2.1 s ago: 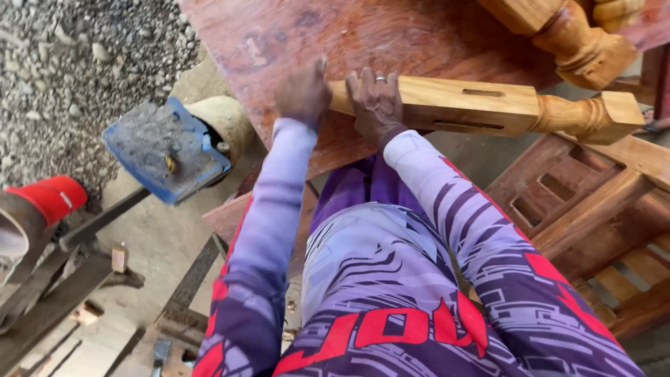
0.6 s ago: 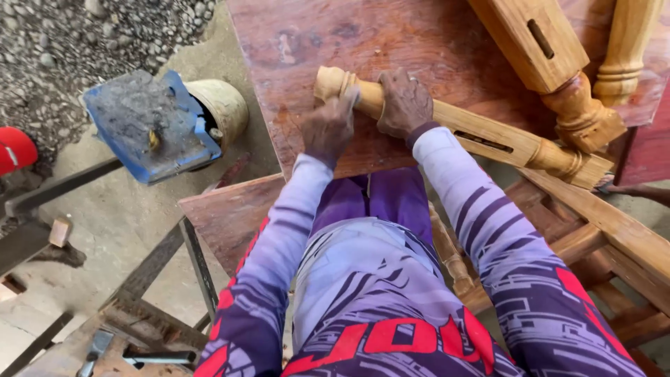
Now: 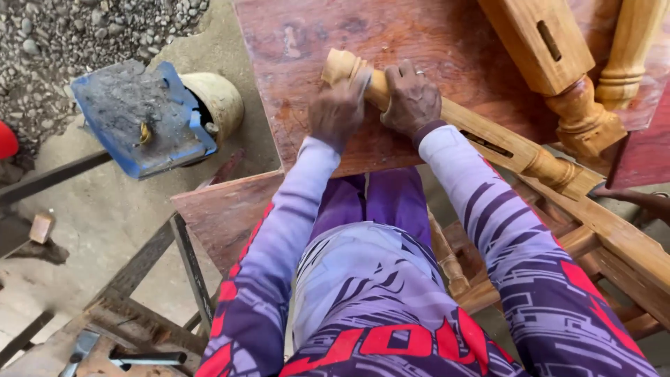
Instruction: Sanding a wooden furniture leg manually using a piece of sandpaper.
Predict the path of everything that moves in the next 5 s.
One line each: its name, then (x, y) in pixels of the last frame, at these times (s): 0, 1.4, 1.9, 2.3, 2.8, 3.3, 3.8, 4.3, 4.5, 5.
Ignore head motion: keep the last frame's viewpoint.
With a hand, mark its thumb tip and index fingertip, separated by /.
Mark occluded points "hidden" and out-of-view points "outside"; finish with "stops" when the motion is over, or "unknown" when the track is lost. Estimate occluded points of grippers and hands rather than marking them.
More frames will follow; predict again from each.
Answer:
small gray piece of sandpaper: (363, 79) (362, 75) (362, 64) (363, 62) (338, 127) (357, 88) (363, 78) (362, 49) (356, 84) (355, 59)
left hand: (360, 82)/(369, 62) (357, 84)/(357, 81) (358, 72)/(361, 59) (359, 70)/(361, 59) (334, 132)/(339, 120) (353, 102)/(360, 81) (362, 80)/(359, 75) (359, 53)/(361, 48) (356, 86)/(355, 77) (355, 61)/(345, 78)
right hand: (385, 108)/(390, 78) (385, 116)/(386, 83) (386, 119)/(387, 79) (384, 122)/(386, 81) (391, 115)/(386, 79) (388, 120)/(387, 87) (379, 93)/(384, 75) stops

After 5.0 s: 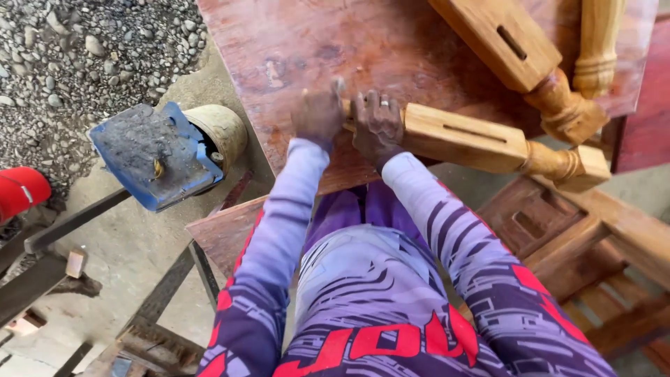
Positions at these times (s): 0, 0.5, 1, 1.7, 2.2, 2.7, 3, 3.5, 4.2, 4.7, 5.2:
turned wooden furniture leg: (452, 137) (458, 139) (449, 141) (450, 142) (450, 145) (449, 140) (448, 138) (446, 135) stops
small gray piece of sandpaper: (337, 86) (340, 101) (336, 107) (330, 96) (331, 103) (331, 99) (330, 100) (314, 138) (315, 104) (319, 100) (336, 99)
left hand: (336, 88)/(330, 104) (343, 107)/(340, 97) (336, 112)/(336, 102) (328, 107)/(328, 98) (331, 101)/(330, 97) (330, 110)/(328, 94) (333, 112)/(331, 97) (313, 149)/(312, 134) (314, 104)/(310, 87) (321, 110)/(317, 91) (332, 101)/(335, 84)

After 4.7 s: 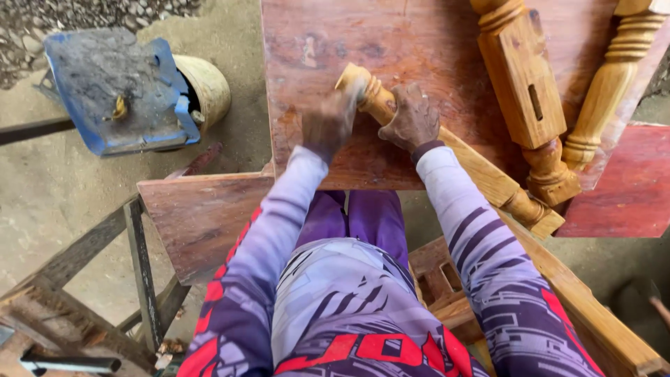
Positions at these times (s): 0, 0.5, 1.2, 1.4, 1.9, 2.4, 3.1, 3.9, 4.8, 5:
small gray piece of sandpaper: (355, 88) (369, 93) (370, 79) (386, 61) (382, 76) (383, 74) (378, 88) (372, 107) (371, 96) (376, 89)
left hand: (352, 99)/(357, 78) (365, 94)/(372, 79) (369, 80)/(372, 73) (377, 68)/(376, 65) (371, 88)/(379, 65) (376, 83)/(372, 83) (380, 68)/(376, 73) (361, 110)/(375, 88) stops

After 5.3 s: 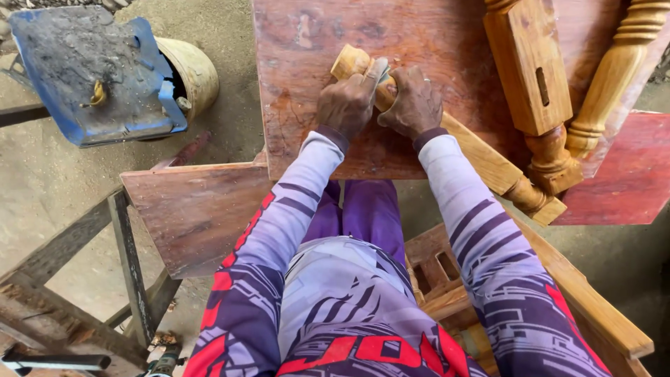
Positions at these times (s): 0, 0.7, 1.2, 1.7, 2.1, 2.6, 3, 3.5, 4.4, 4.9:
turned wooden furniture leg: (454, 140) (456, 141) (457, 143) (460, 145) (465, 146) (454, 138) (450, 135) (450, 138) (448, 161) (445, 159)
small gray piece of sandpaper: (380, 71) (383, 51) (373, 55) (380, 55) (371, 62) (358, 73) (369, 70) (346, 111) (364, 99) (366, 92)
left hand: (369, 87)/(375, 64) (373, 63)/(385, 39) (377, 65)/(362, 67) (373, 53)/(368, 53) (379, 46)/(377, 50) (351, 88)/(349, 77) (361, 78)/(361, 64) (338, 119)/(341, 106) (354, 108)/(357, 96) (360, 97)/(356, 101)
right hand: (383, 119)/(391, 77) (383, 119)/(390, 75) (382, 119)/(391, 81) (383, 117)/(390, 83) (385, 115)/(390, 82) (383, 116)/(390, 78) (375, 123)/(386, 71) (386, 113)/(386, 78) (374, 129)/(370, 101) (373, 134)/(370, 96)

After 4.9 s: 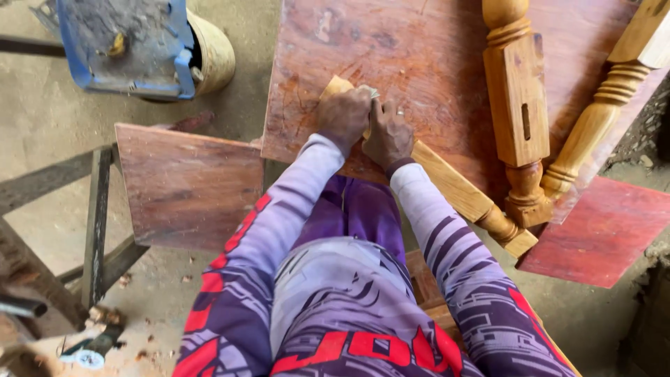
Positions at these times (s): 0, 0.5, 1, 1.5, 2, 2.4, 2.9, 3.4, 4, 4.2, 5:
turned wooden furniture leg: (431, 170) (432, 169) (437, 163) (435, 164) (446, 178) (461, 180) (438, 195) (474, 235) (442, 250) (442, 251) (433, 259)
small gray piece of sandpaper: (371, 93) (336, 144) (371, 89) (377, 79) (332, 164) (352, 192) (336, 189) (374, 138) (337, 138) (346, 160) (354, 160)
left hand: (364, 96)/(360, 100) (334, 143)/(326, 148) (360, 94)/(364, 84) (362, 82)/(368, 74) (332, 172)/(331, 155) (351, 201)/(355, 174) (342, 196)/(342, 172) (380, 160)/(388, 140) (343, 151)/(344, 136) (348, 172)/(352, 155) (338, 162)/(345, 155)
right hand: (370, 134)/(374, 97) (371, 131)/(370, 102) (375, 138)/(379, 98) (377, 137)/(377, 92) (382, 139)/(390, 99) (456, 229)/(496, 183) (466, 251)/(487, 218) (406, 177)/(398, 154) (477, 321)/(498, 272) (475, 319)/(500, 271) (466, 316)/(484, 282)

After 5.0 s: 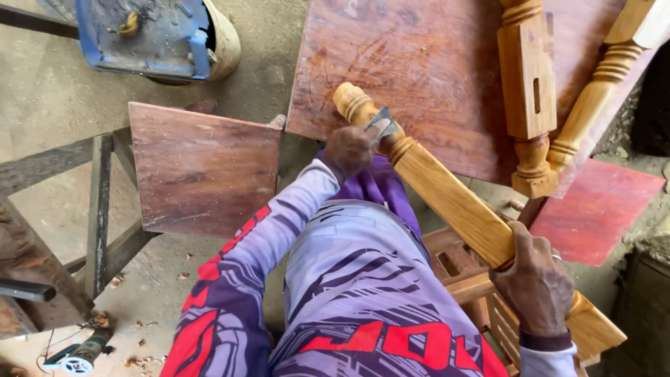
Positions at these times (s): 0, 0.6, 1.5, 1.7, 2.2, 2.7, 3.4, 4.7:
small gray piece of sandpaper: (382, 123) (360, 111) (368, 95) (366, 97) (366, 100) (378, 88) (368, 100) (373, 103)
left hand: (368, 124)/(372, 119) (355, 123)/(361, 115) (361, 102)/(368, 97) (360, 106)/(370, 97) (358, 112)/(368, 97) (366, 102)/(375, 90) (353, 115)/(369, 97) (362, 120)/(370, 97)
right hand: (494, 259)/(512, 224) (511, 253)/(520, 213) (489, 268)/(511, 219) (484, 273)/(507, 224) (486, 268)/(510, 220) (490, 267)/(514, 227) (499, 261)/(519, 216) (484, 282)/(511, 233)

